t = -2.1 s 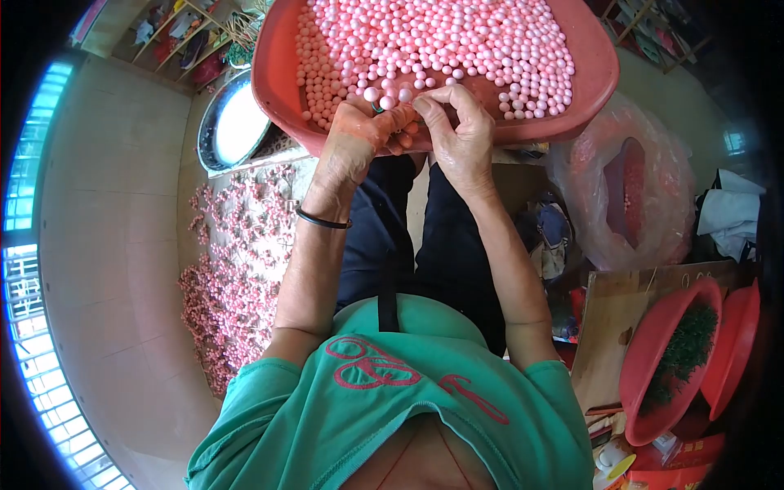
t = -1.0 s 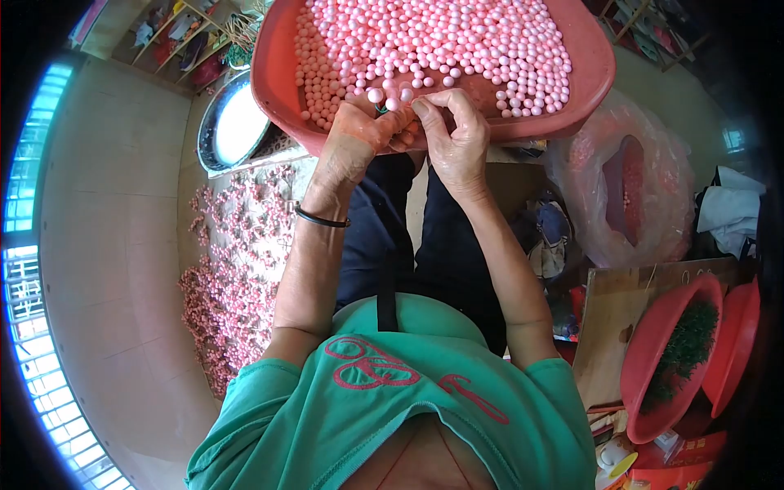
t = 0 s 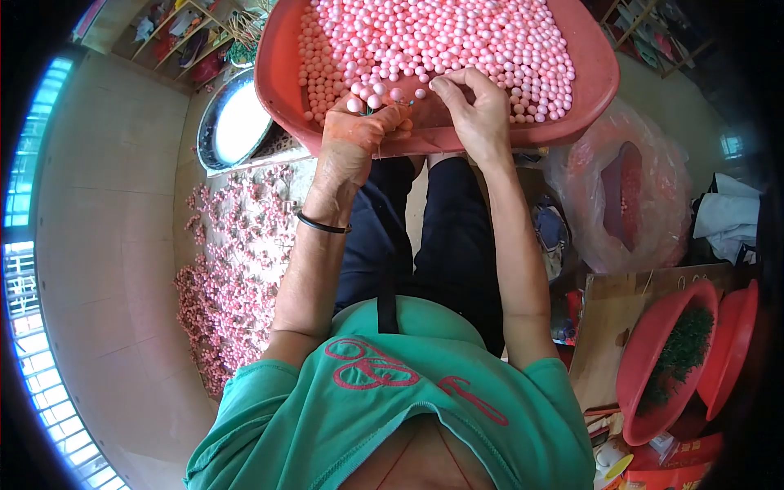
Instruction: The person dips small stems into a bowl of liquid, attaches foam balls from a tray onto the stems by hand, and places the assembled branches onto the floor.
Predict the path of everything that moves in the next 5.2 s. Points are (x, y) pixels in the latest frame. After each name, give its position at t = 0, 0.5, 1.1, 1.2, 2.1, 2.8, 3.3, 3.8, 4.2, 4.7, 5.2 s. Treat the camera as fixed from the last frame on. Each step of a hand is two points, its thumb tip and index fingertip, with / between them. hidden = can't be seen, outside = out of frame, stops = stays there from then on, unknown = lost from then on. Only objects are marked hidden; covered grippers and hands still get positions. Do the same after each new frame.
green stem with pink foam balls: (372, 105) (377, 104) (377, 106) (376, 107) (365, 98) (372, 102) (380, 105) (391, 107) (393, 109) (395, 110) (379, 113)
pink foam ball: (434, 85) (441, 83) (415, 106) (413, 105) (414, 101) (414, 101) (425, 110) (435, 118) (435, 120) (436, 123) (420, 123)
pink foam ball: hidden hidden hidden hidden hidden hidden hidden (437, 91) (456, 80) (425, 107) (410, 111)
left hand: (401, 104)/(392, 102) (406, 107)/(392, 104) (405, 109)/(394, 106) (404, 110)/(393, 106) (378, 100)/(395, 98) (400, 105)/(402, 111) (410, 104)/(410, 112) (424, 110)/(418, 117) (423, 115)/(417, 121) (424, 116)/(420, 118) (404, 131)/(411, 122)
right hand: (435, 81)/(437, 85) (439, 86)/(441, 88) (417, 104)/(425, 105) (414, 104)/(424, 106) (420, 98)/(425, 98) (424, 90)/(429, 83) (433, 98)/(430, 102) (441, 90)/(441, 94) (462, 75)/(464, 81) (429, 105)/(430, 107) (439, 92)/(438, 98)

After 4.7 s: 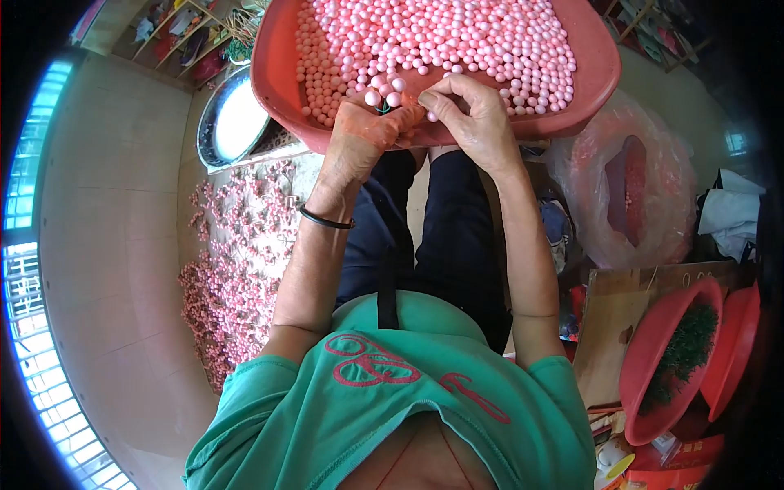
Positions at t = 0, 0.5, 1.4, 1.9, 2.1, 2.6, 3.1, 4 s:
green stem with pink foam balls: (391, 103) (374, 107) (287, 241) (197, 234) (167, 232) hidden hidden hidden
pink foam ball: (432, 115) (416, 116) hidden hidden hidden hidden hidden hidden
pink foam ball: (421, 99) (406, 103) hidden hidden hidden hidden hidden hidden
left hand: (420, 108)/(416, 110) (399, 124)/(407, 115) (295, 244)/(293, 244) (269, 262)/(270, 265) (172, 242)/(176, 245) (215, 252)/(213, 251) (231, 227)/(230, 219) (229, 50)/(229, 50)
right hand: (425, 97)/(427, 99) (436, 85)/(435, 90) (435, 91)/(429, 90) (437, 91)/(431, 91) (436, 92)/(429, 91) (441, 94)/(434, 92) (438, 96)/(433, 96) (431, 96)/(435, 97)

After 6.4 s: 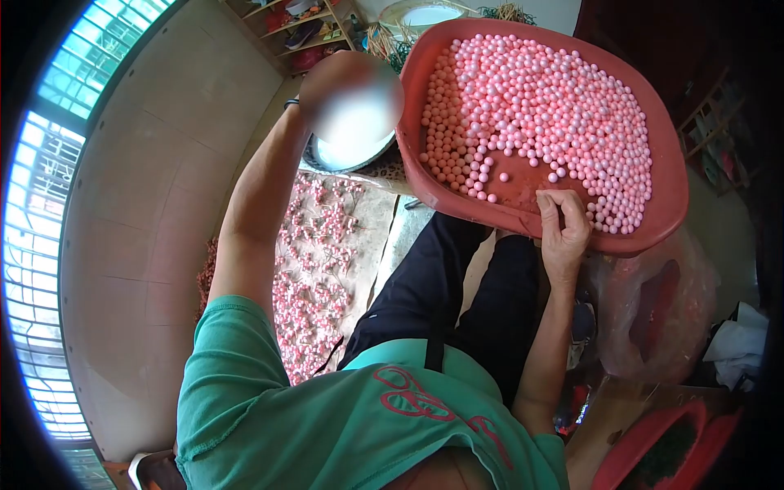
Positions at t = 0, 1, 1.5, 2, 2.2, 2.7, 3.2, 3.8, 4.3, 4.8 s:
left hand: (375, 75)/(373, 75) (346, 123)/(344, 125) (348, 130)/(347, 128) (345, 129)/(344, 129) (341, 124)/(341, 125) (347, 123)/(342, 125) (349, 120)/(347, 123) (345, 131)/(347, 129) (340, 126)/(340, 123) (338, 132)/(337, 129)

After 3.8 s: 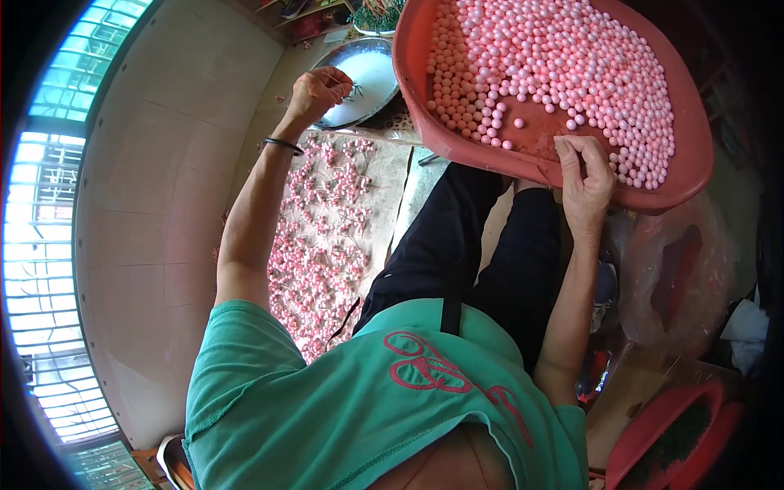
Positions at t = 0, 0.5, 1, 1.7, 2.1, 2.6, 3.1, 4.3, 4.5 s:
green branched stem: (352, 92) (344, 90) (342, 93) (460, 75) (569, 82) (592, 107) (581, 104) (500, 93) (508, 100)
left hand: (346, 86)/(348, 84) (340, 82)/(340, 79) (339, 88)/(337, 85) outside (572, 133)/(558, 84) (597, 161)/(585, 105) (561, 118)/(557, 105) (511, 111)/(521, 102) (498, 115)/(511, 111)

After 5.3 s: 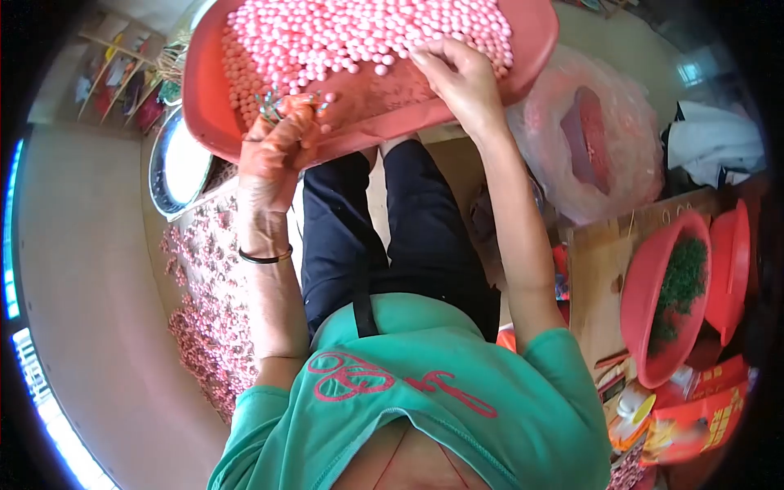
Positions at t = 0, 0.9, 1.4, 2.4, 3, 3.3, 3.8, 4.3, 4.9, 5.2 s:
green branched stem: (282, 108) (303, 108) (306, 108) (286, 113) (287, 114) (287, 114) (287, 114) (288, 113) stops
pink foam ball: hidden (369, 72) (351, 86) (319, 94) (316, 95) (318, 95) (317, 94) (317, 96) (319, 90) (329, 109)
left hand: (297, 111)/(302, 100) (319, 102)/(326, 105) (327, 104)/(328, 110) (313, 107)/(318, 107) (314, 107)/(319, 107) (317, 109)/(320, 106) (317, 105)/(316, 106) (321, 107)/(323, 108) (303, 99)/(315, 99) (310, 106)/(319, 103)
right hand: (414, 55)/(414, 57) (368, 67)/(371, 64) (354, 79)/(357, 77) (331, 97)/(336, 90) (338, 89)/(343, 91) (332, 97)/(338, 98) (350, 84)/(348, 87) (328, 97)/(331, 101) (334, 98)/(338, 99) (351, 86)/(347, 92)

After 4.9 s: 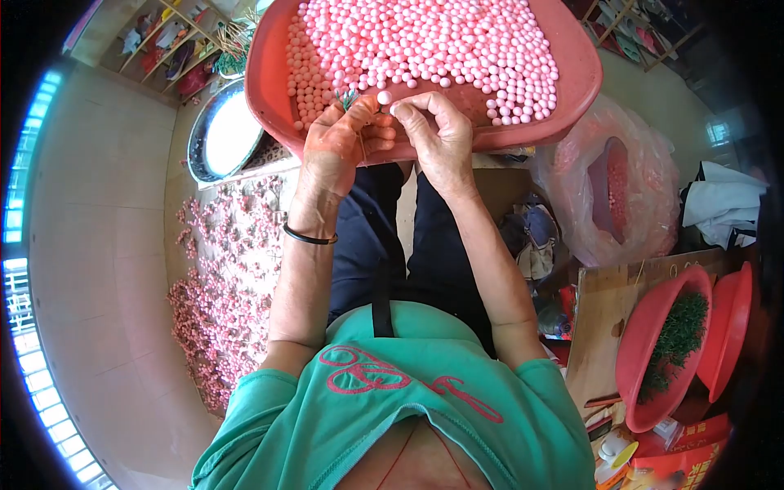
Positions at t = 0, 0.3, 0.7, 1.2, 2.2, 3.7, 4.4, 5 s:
green branched stem: (355, 108) (356, 110) (356, 109) (365, 111) (374, 113) (372, 118) (362, 110) (361, 110)
pink foam ball: (385, 97) (391, 116) (392, 112) (405, 118) (410, 130) hidden hidden hidden
left hand: (369, 102)/(379, 104) (374, 109)/(382, 108) (377, 106)/(389, 113) (387, 111)/(392, 122) (398, 116)/(392, 133) (383, 124)/(387, 105) (360, 103)/(376, 108) (359, 113)/(375, 119)
right hand: (399, 107)/(400, 109) (414, 100)/(407, 105) (404, 80)/(420, 80) (406, 98)/(404, 102) (403, 105)/(404, 110) (365, 83)/(375, 93) (385, 91)/(390, 89) (375, 94)/(387, 90)

